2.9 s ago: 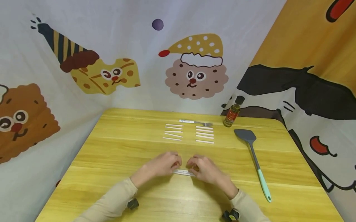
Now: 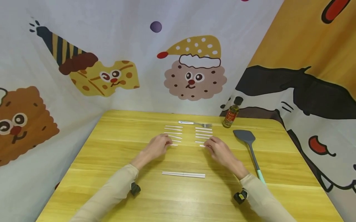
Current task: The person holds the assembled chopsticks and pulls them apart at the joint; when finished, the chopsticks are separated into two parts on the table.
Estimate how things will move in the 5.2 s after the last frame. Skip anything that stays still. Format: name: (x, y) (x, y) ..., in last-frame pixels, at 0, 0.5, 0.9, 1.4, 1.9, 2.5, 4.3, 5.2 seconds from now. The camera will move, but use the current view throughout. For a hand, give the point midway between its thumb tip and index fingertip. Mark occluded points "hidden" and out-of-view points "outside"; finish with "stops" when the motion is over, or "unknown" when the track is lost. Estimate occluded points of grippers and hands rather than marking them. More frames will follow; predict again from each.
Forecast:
white chopstick tip half: (173, 173) (173, 173) (173, 173) (173, 173) (173, 173) (173, 173) (159, 145) (172, 149)
white chopstick handle half: (195, 175) (195, 175) (195, 175) (195, 175) (195, 175) (195, 175) hidden (202, 150)
left hand: (171, 146) (172, 145) (174, 146) (174, 144) (176, 155) (178, 170) (158, 149) (170, 149)
right hand: (206, 147) (202, 147) (201, 148) (202, 147) (196, 153) (189, 171) unknown

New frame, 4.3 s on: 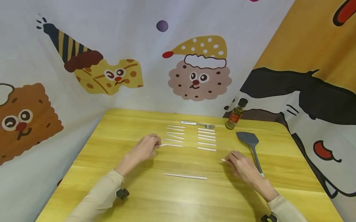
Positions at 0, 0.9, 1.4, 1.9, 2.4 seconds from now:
white chopstick tip half: (162, 146) (174, 149) stops
left hand: (161, 149) (172, 149) (174, 151) (175, 151) (179, 163)

